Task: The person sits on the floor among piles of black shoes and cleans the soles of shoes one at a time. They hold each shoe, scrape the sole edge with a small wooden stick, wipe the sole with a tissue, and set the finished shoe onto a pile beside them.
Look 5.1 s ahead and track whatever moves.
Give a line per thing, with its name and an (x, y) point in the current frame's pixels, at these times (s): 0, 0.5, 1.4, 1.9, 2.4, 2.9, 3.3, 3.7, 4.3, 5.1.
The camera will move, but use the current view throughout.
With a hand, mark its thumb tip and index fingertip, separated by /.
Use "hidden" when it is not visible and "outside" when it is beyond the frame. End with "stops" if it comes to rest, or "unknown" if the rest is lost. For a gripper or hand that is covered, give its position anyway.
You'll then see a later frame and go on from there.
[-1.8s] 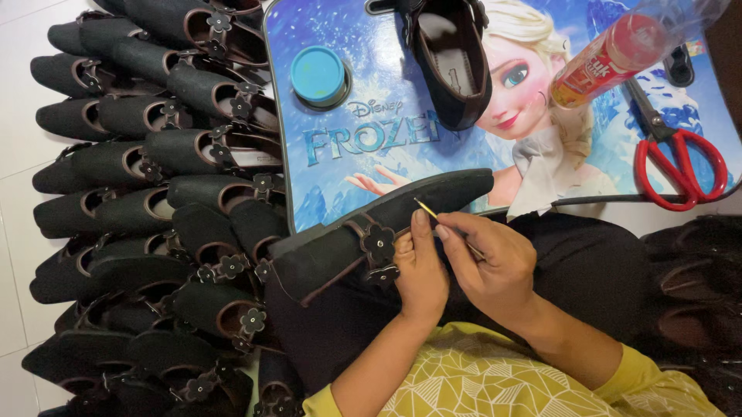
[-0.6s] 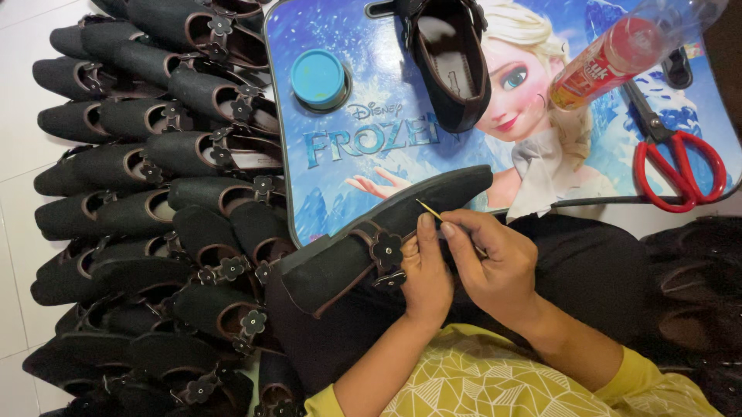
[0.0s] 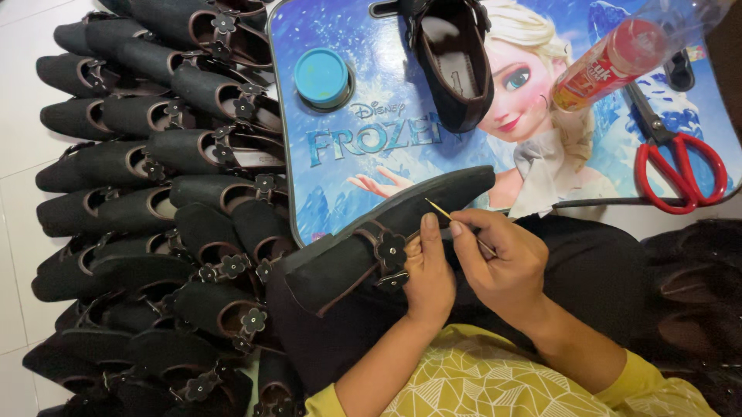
black shoe with flower strap: (384, 236) (381, 235) (378, 220) stops
left hand: (429, 221)/(451, 226) (425, 218)/(368, 193) (435, 214)/(435, 198) (435, 218)/(435, 205) (436, 219)/(422, 197) (436, 214)/(437, 205) (435, 215)/(436, 213) (437, 215)/(438, 207) (440, 214)/(436, 197) (439, 213)/(438, 198)
right hand: (455, 221)/(459, 214) (453, 220)/(457, 212) (461, 224)/(464, 212) (465, 223)/(469, 211) stops

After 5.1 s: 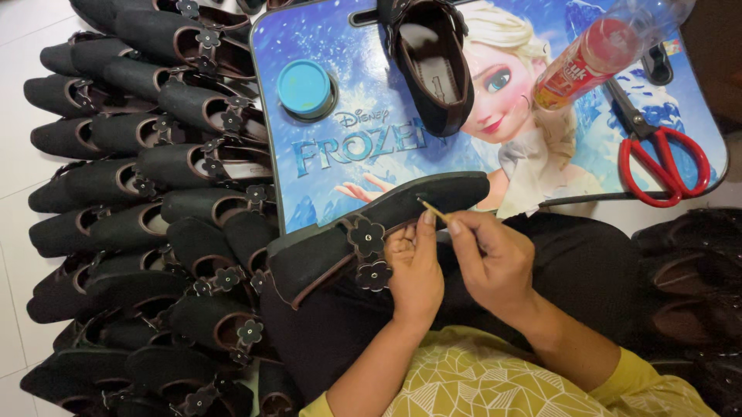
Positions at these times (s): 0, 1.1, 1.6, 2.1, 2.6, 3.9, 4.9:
left hand: (430, 215)/(428, 201) (429, 220)/(407, 196) (431, 218)/(413, 195) (430, 218)/(424, 199) (432, 214)/(434, 201) (429, 215)/(433, 211) (427, 211)/(433, 204)

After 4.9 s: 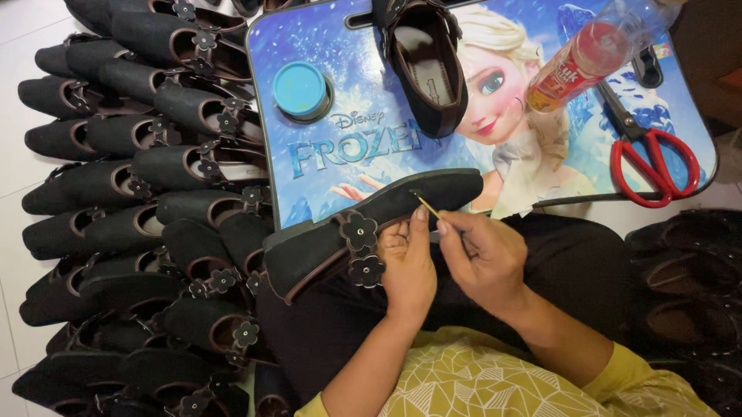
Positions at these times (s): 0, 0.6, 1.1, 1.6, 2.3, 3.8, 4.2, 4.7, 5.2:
black shoe with flower strap: (370, 222) (369, 222) (369, 223) (368, 222) (375, 248) (361, 219) (363, 214) (367, 210) (368, 208)
small wooden stick: (445, 224) (447, 221) (451, 219) (456, 213) (472, 189) (556, 144) stops
white tissue: (518, 176) (518, 176) (518, 176) (518, 176) (518, 176) (406, 226) (408, 277) (438, 274) (428, 197)
left hand: (423, 212)/(429, 205) (423, 214)/(400, 189) (423, 217)/(408, 195) (423, 217)/(395, 188) (435, 233)/(443, 226) (358, 224)/(371, 250) (363, 221)/(385, 236) (367, 211)/(383, 237) (367, 211)/(385, 236)
right hand: (442, 221)/(448, 214) (451, 217)/(447, 220) (454, 215)/(451, 224) (459, 210)/(457, 217) (437, 211)/(471, 206) (413, 222)/(406, 209) (418, 269)/(409, 261) (406, 255)/(397, 247) (423, 181)/(423, 176)

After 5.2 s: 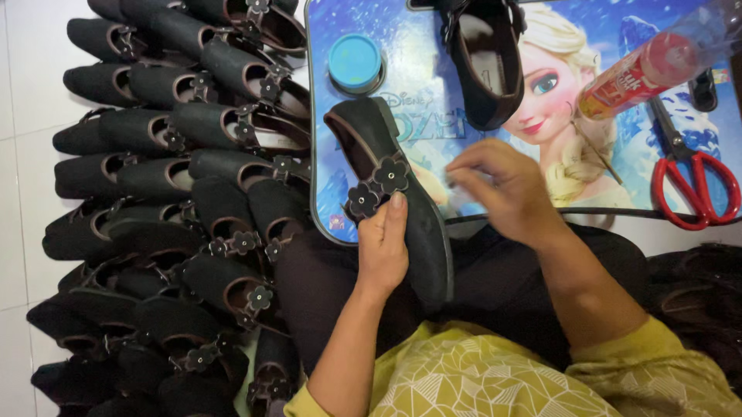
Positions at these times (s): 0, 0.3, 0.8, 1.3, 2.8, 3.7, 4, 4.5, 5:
black shoe with flower strap: (397, 195) (388, 206) (352, 211) (381, 205) (398, 242) (386, 238) (383, 240) stops
white tissue: (461, 191) (632, 174) outside outside (689, 76) (480, 228) (464, 225) (491, 213) (484, 215)
plastic bottle with red label: (664, 63) (664, 63) (664, 63) (660, 70) (631, 57) (617, 58) stops
left hand: (396, 197)/(408, 225) (383, 208)/(396, 221) (372, 236)/(374, 224) (385, 232)/(400, 213) (469, 253)/(466, 233) (457, 235)/(454, 222) (451, 239)/(449, 225) stops
right hand: (456, 175)/(456, 170) (662, 128)/(646, 127) outside outside (715, 56)/(715, 36) (483, 218)/(488, 208) (456, 213)/(458, 203) (469, 202)/(472, 196) (465, 207)/(471, 207)

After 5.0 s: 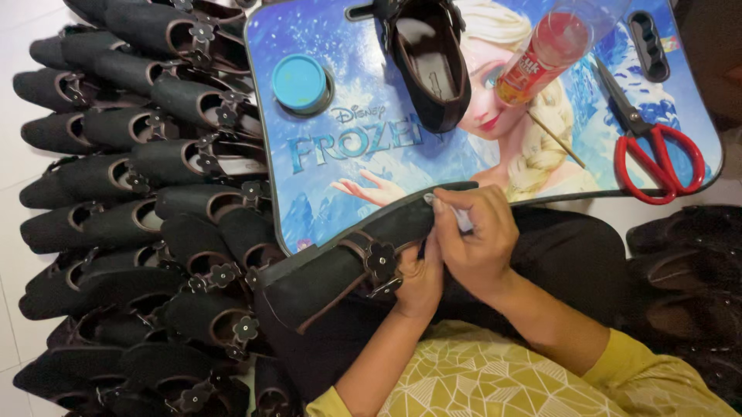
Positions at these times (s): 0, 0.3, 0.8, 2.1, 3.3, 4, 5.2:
black shoe with flower strap: (368, 251) (364, 248) (364, 250) (365, 247) (364, 227) (376, 230) (376, 223)
white tissue: (454, 214) (446, 231) (442, 238) (413, 234) (469, 187) (485, 190) (523, 153)
left hand: (434, 239)/(432, 224) (429, 243)/(429, 226) (412, 243)/(424, 230) (444, 229)/(442, 230) (441, 219)/(437, 212) (452, 221)/(448, 220) (439, 226)/(439, 216)
right hand: (436, 208)/(440, 207) (432, 215)/(437, 210) (429, 220)/(434, 215) (401, 226)/(403, 216) (461, 143)/(466, 143) (478, 164)/(482, 156) (496, 135)/(501, 133)

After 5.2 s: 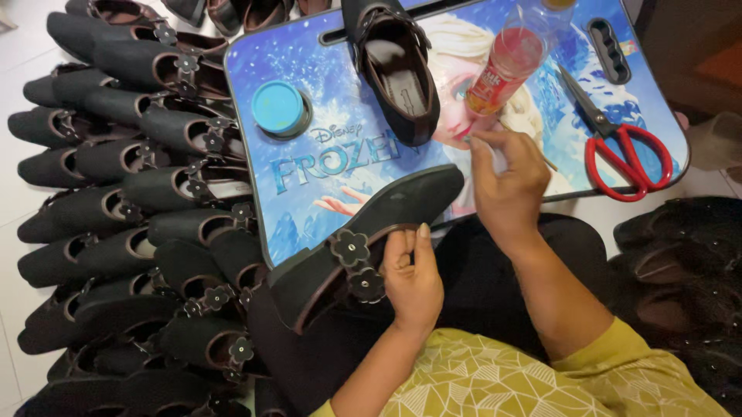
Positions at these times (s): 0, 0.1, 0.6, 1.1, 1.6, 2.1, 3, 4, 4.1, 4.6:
black shoe with flower strap: (364, 235) (363, 233) (358, 226) (357, 231) (365, 248) stops
small wooden stick: (538, 154) (538, 154) (538, 154) (534, 143) (529, 212) (474, 238) (480, 228) (473, 243) (472, 241) (479, 230)
white tissue: (494, 160) (494, 172) (506, 167) (477, 185) stops
left hand: (426, 234)/(425, 224) (424, 224)/(422, 239) (413, 224)/(402, 204) (418, 225)/(397, 211) (447, 238)/(442, 225) (447, 237)/(444, 227) stops
right hand: (471, 144)/(476, 141) (467, 158)/(474, 156) (500, 144)/(505, 138) (514, 153)/(518, 136) (515, 203)/(517, 193) (462, 242)/(467, 232) (473, 232)/(474, 223) (461, 247)/(465, 231) (464, 245)/(466, 230) (471, 238)/(470, 226)

